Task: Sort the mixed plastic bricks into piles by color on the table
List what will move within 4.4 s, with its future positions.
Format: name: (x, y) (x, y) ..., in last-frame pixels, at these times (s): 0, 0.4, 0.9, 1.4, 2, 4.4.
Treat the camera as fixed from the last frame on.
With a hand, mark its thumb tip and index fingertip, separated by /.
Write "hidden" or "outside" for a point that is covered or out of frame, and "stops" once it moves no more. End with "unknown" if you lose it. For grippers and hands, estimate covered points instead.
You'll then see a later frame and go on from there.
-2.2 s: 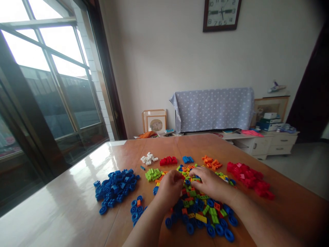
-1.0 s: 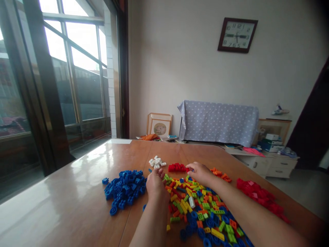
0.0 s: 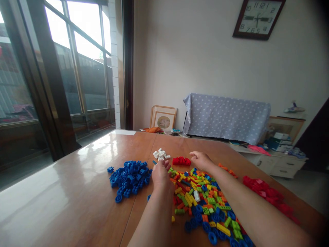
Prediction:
left hand: (165, 159)/(165, 160) (167, 159)/(167, 160) (172, 159)/(171, 160) (175, 160)/(174, 161) stops
right hand: (193, 159)/(190, 154) (201, 178)/(196, 173) (205, 185)/(201, 185) (203, 187)/(197, 185) (204, 174)/(205, 173) (218, 185)/(214, 185)

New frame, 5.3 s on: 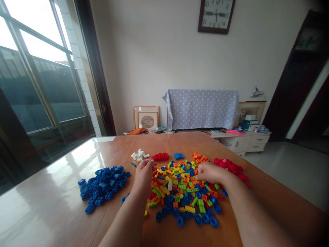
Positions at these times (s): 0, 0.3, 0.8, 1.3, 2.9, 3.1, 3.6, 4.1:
left hand: (156, 160)/(154, 161) (164, 165)/(162, 166) (169, 175)/(170, 172) (178, 192)/(180, 186) (114, 169)/(118, 163) (118, 167)/(119, 162) (151, 167)/(151, 165) (149, 186)/(148, 182)
right hand: (199, 178)/(202, 177) (196, 177)/(197, 176) (183, 175)/(181, 175) (184, 175)/(183, 178) stops

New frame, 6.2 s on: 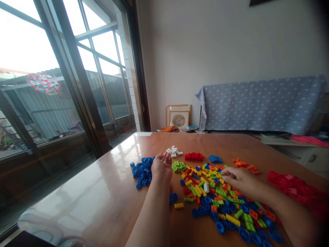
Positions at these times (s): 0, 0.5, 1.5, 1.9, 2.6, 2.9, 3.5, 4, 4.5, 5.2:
left hand: (165, 154)/(163, 154) (176, 155)/(174, 153) (177, 174)/(173, 169) (201, 210)/(187, 183) (217, 198)/(205, 178) (186, 170)/(188, 164) (184, 167)/(186, 164) (185, 166)/(186, 165) (185, 167)/(188, 164) (186, 165)/(188, 162)
right hand: (223, 177)/(223, 180) (226, 175)/(227, 179) (228, 170)/(231, 175) stops

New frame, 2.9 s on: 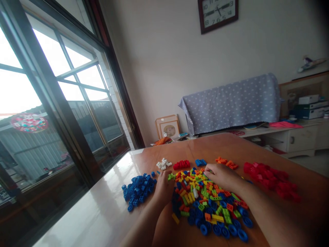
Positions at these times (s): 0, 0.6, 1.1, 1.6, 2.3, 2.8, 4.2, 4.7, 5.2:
left hand: (172, 181)/(174, 174) (173, 178)/(175, 175) (174, 177)/(175, 175) (174, 177)/(177, 174) (174, 176)/(176, 172) (171, 174)/(174, 171) (166, 167)/(166, 165) (184, 180)/(186, 180) (193, 190)/(192, 186)

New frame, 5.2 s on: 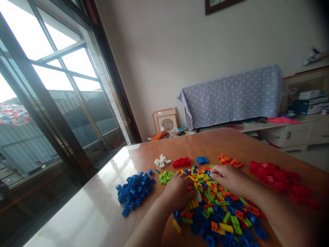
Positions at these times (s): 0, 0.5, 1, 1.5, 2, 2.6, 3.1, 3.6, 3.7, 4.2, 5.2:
left hand: (196, 194)/(194, 189) (170, 176)/(173, 174) (161, 175)/(166, 171) (177, 178)/(179, 175) (182, 184)/(188, 179) (185, 175)/(185, 168) (185, 176)/(188, 171) (174, 177)/(175, 178) (174, 180)/(175, 183) (177, 183)/(181, 184) (190, 194)/(190, 190)
right hand: (212, 175)/(216, 180) (212, 175)/(216, 180) (212, 175)/(216, 180) (212, 174)/(215, 179) (212, 174)/(215, 179) (218, 161)/(218, 166) (218, 161)/(218, 166) (217, 162)/(218, 167) (216, 162)/(218, 168) (216, 163)/(217, 169) (214, 165)/(216, 171)

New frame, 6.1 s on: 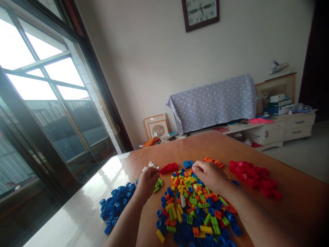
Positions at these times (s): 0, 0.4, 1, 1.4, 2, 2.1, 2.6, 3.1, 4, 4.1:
small red brick: (158, 171) (163, 169) (169, 167) (164, 171) stops
left hand: (160, 174)/(159, 174) (162, 167)/(161, 170) (169, 164)/(167, 168) (164, 168)/(163, 175) (165, 192)/(170, 192) (166, 191)/(171, 191) (172, 188)/(172, 190) (173, 188)/(173, 189) (178, 191)/(181, 190) (179, 191)/(181, 189)
right hand: (195, 168)/(198, 175) (195, 167)/(197, 174) (197, 165)/(197, 172) (197, 166)/(199, 172) (195, 170)/(197, 175) (194, 170)/(196, 176) (194, 171)/(197, 177) (193, 171)/(196, 176) (187, 186)/(187, 193) (188, 189)/(189, 195)

